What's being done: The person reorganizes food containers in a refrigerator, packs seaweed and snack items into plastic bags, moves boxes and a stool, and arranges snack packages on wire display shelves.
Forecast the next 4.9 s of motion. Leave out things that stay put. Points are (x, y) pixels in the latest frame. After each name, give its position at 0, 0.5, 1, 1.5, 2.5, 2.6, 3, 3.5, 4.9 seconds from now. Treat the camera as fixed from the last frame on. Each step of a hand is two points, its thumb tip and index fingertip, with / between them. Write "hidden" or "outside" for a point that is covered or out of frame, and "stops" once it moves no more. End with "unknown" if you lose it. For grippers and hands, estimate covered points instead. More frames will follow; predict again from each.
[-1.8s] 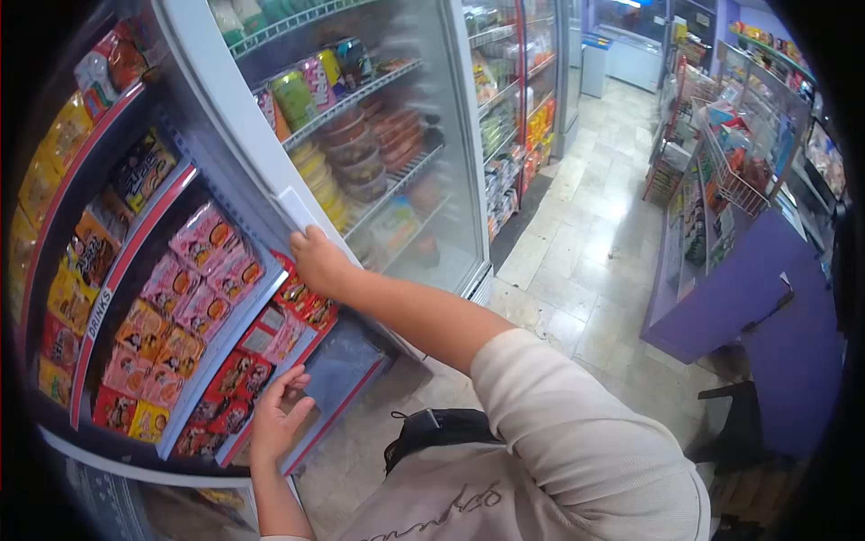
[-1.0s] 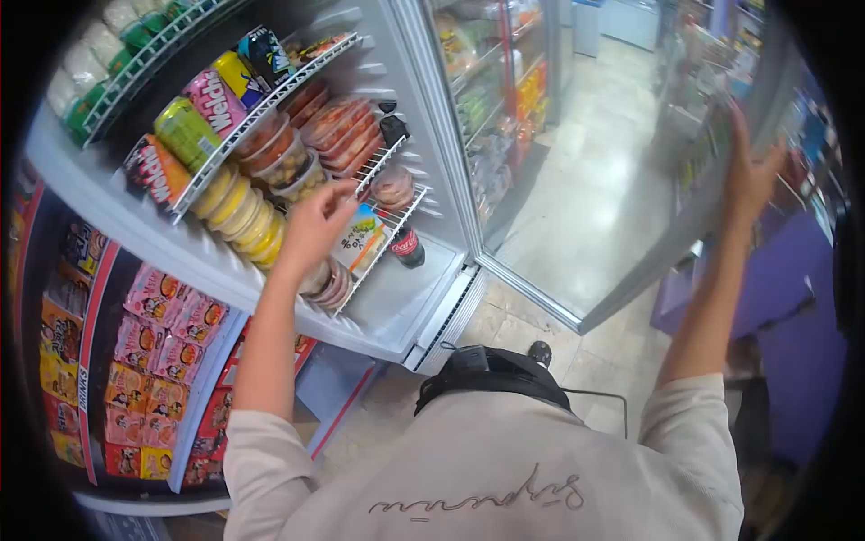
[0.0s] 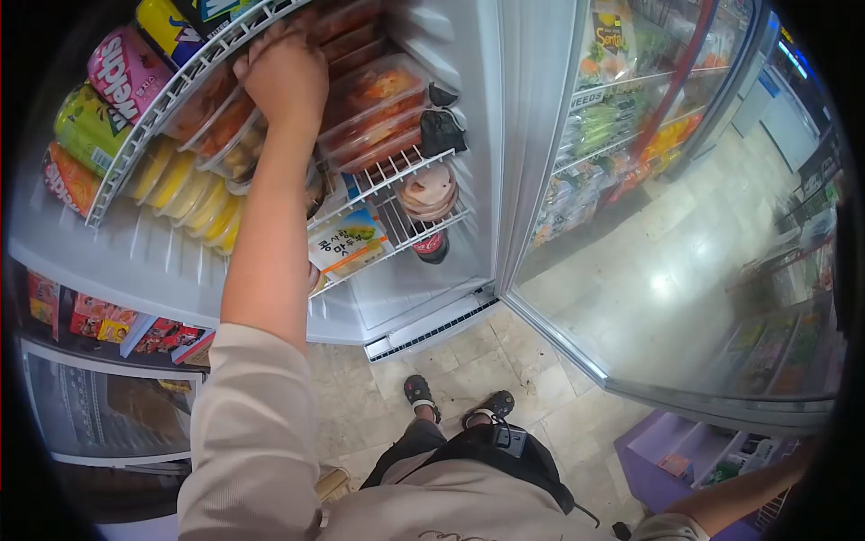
glass refrigerator door: (669, 237) (672, 173) stops
stack of round tubs of pink food: (427, 191) (427, 191) hidden hidden (411, 215) (393, 254) (303, 284) (263, 331) (219, 341)
left hand: (310, 39)/(305, 22) (305, 7)/outside (311, 3)/outside (359, 178)/(353, 144) (347, 270)/(360, 260) (353, 267)/(371, 262) (287, 287)/(314, 283) (241, 338)/(269, 326) (193, 352)/(225, 329)

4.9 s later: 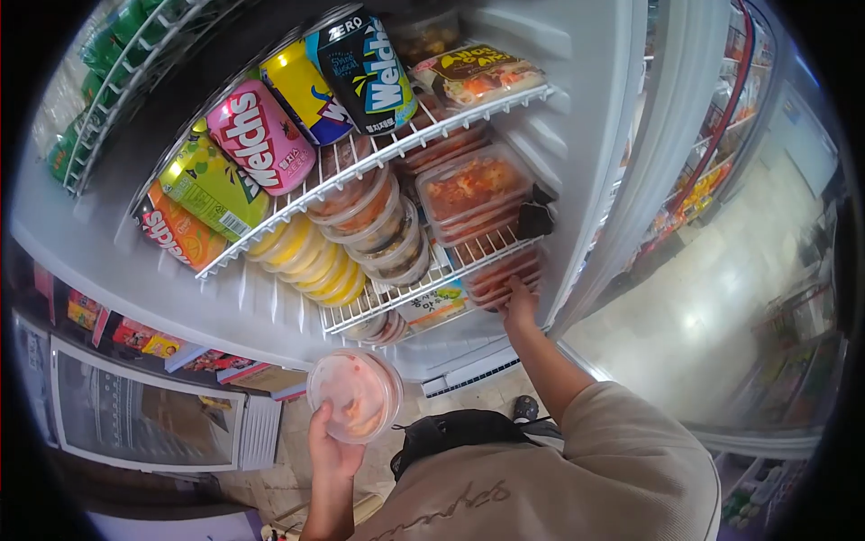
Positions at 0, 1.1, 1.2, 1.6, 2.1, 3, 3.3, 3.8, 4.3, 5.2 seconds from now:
stack of round tubs of pink food: (354, 395) (303, 418) (296, 424) (301, 426) (308, 428) (464, 363) (506, 285) (505, 281) (423, 346) (370, 322)
stack of rectangular kimchi containers: (503, 275) (482, 242) (466, 210) (463, 170) stops
round clear tub of greenish food: hidden (363, 324) (363, 324) (363, 324) (363, 324) (363, 324) (363, 324) (366, 325) (344, 402) (379, 390)
left hand: (326, 403)/(346, 381) (275, 420)/(299, 397) (269, 425)/(293, 401) unknown
right hand: (514, 277)/(520, 272) (522, 278)/(527, 262) (507, 242)/(511, 231) (485, 173)/(487, 171) (435, 219)/(477, 200) (480, 372)/(486, 360) (521, 287)/(515, 289) (519, 282)/(517, 282) (433, 351)/(454, 340) (396, 403)/(402, 385)

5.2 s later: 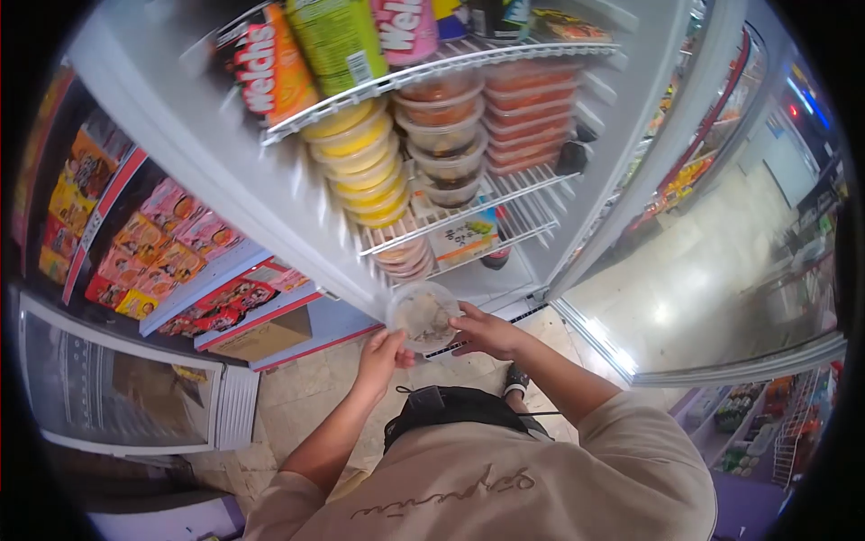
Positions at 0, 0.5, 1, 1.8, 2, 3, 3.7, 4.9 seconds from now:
glass refrigerator door: (696, 243) (696, 243) (696, 243) (696, 243) (696, 243) (772, 285) (627, 269) (448, 101)
round clear tub of greenish food: (423, 316) (531, 217) hidden hidden hidden hidden hidden hidden
left hand: (404, 331)/(407, 340) (456, 296)/(459, 299) (449, 286)/(452, 285) (488, 296)/(494, 290) (490, 327)/(498, 321) (615, 525)/(623, 509) outside/(575, 521) (326, 312)/(303, 283)
right hand: (453, 322)/(446, 312) (547, 225)/(551, 226) (495, 209)/(495, 214) (674, 391)/(668, 392) (728, 392)/(732, 389) (767, 410)/(777, 403) (666, 523)/(676, 515) (547, 499)/(560, 478)

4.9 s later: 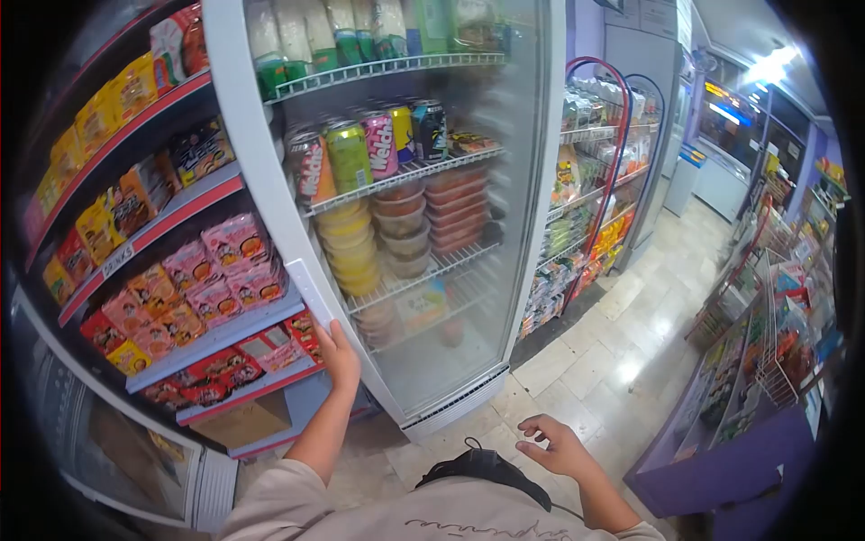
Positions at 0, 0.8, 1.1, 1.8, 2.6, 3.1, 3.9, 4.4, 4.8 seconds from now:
glass refrigerator door: (406, 203) (436, 159) stops
left hand: (338, 322)/(318, 310) (475, 378)/(467, 319) (542, 353)/(530, 292) (645, 247)/(625, 212) (639, 170)/(624, 147) (641, 183)/(628, 166) (657, 170)/(647, 154) (654, 176)/(642, 167) (635, 91)/(629, 84)
right hand: (522, 447)/(526, 429) (554, 420)/(569, 394) (618, 411)/(631, 390) (688, 294)/(691, 275) (677, 211)/(677, 206) (661, 180)/(657, 176) (668, 193)/(661, 188) (666, 192)/(659, 189) (664, 184)/(658, 179)

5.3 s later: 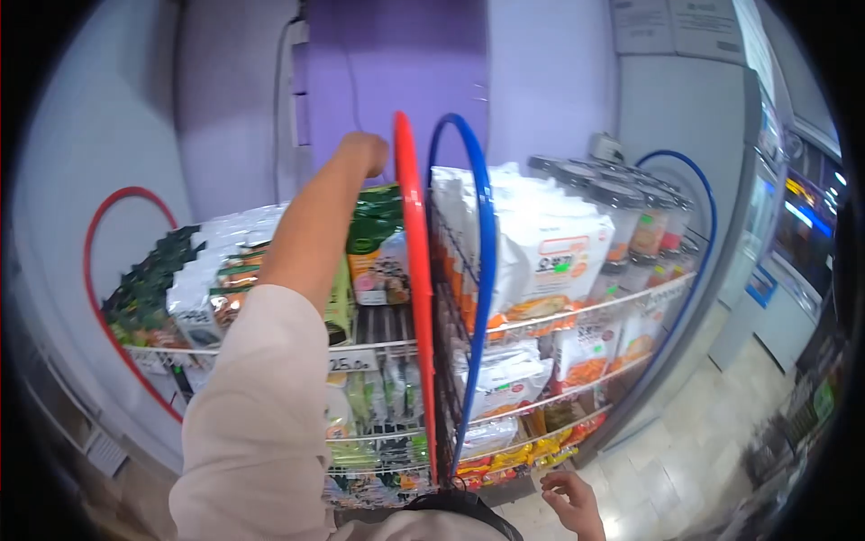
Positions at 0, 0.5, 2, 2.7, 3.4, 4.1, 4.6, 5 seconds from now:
dark green seaweed packet: (378, 266) (378, 266) (388, 280) (402, 270) (382, 271) hidden hidden hidden
left hand: (372, 165)/(377, 160) (357, 128)/(360, 117) (291, 333)/(299, 264) (323, 342)/(302, 264) (283, 344)/(253, 265) (217, 334)/(208, 247) unknown
right hand: (546, 496)/(551, 480) (517, 495)/(521, 470) (358, 318)/(352, 268) (365, 257)/(364, 231) (298, 342)/(299, 273) (287, 326)/(325, 241) unknown

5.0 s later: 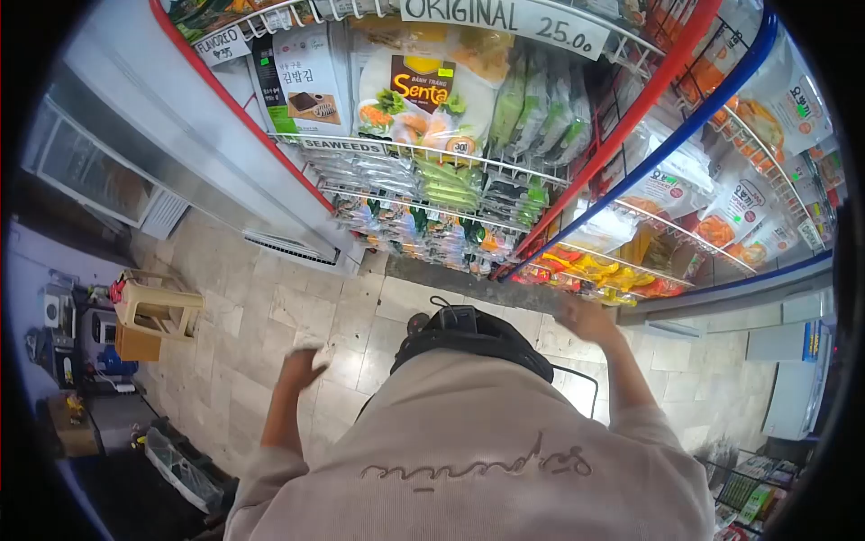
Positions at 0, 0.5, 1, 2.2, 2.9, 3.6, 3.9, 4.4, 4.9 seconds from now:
green and orange seaweed multipack: (489, 246) (489, 246) (489, 246) (488, 236) (486, 277) (240, 306) (179, 294) (168, 340) (179, 362)
left hand: (328, 366)/(321, 348) (332, 392)/(317, 375) (293, 385)/(285, 371) (303, 348)/(301, 337) (308, 322)/(308, 303) (293, 319)/(279, 239) (239, 308)/(198, 233) (176, 288)/(146, 250) (182, 251)/(183, 243)
right hand: (563, 317)/(566, 298) (499, 299)/(495, 279) (468, 306)/(472, 306) (492, 240)/(485, 248) (500, 312)/(491, 317) (325, 356)/(329, 318) (242, 318)/(243, 270) (192, 261)/(207, 249) (189, 275)/(191, 271)

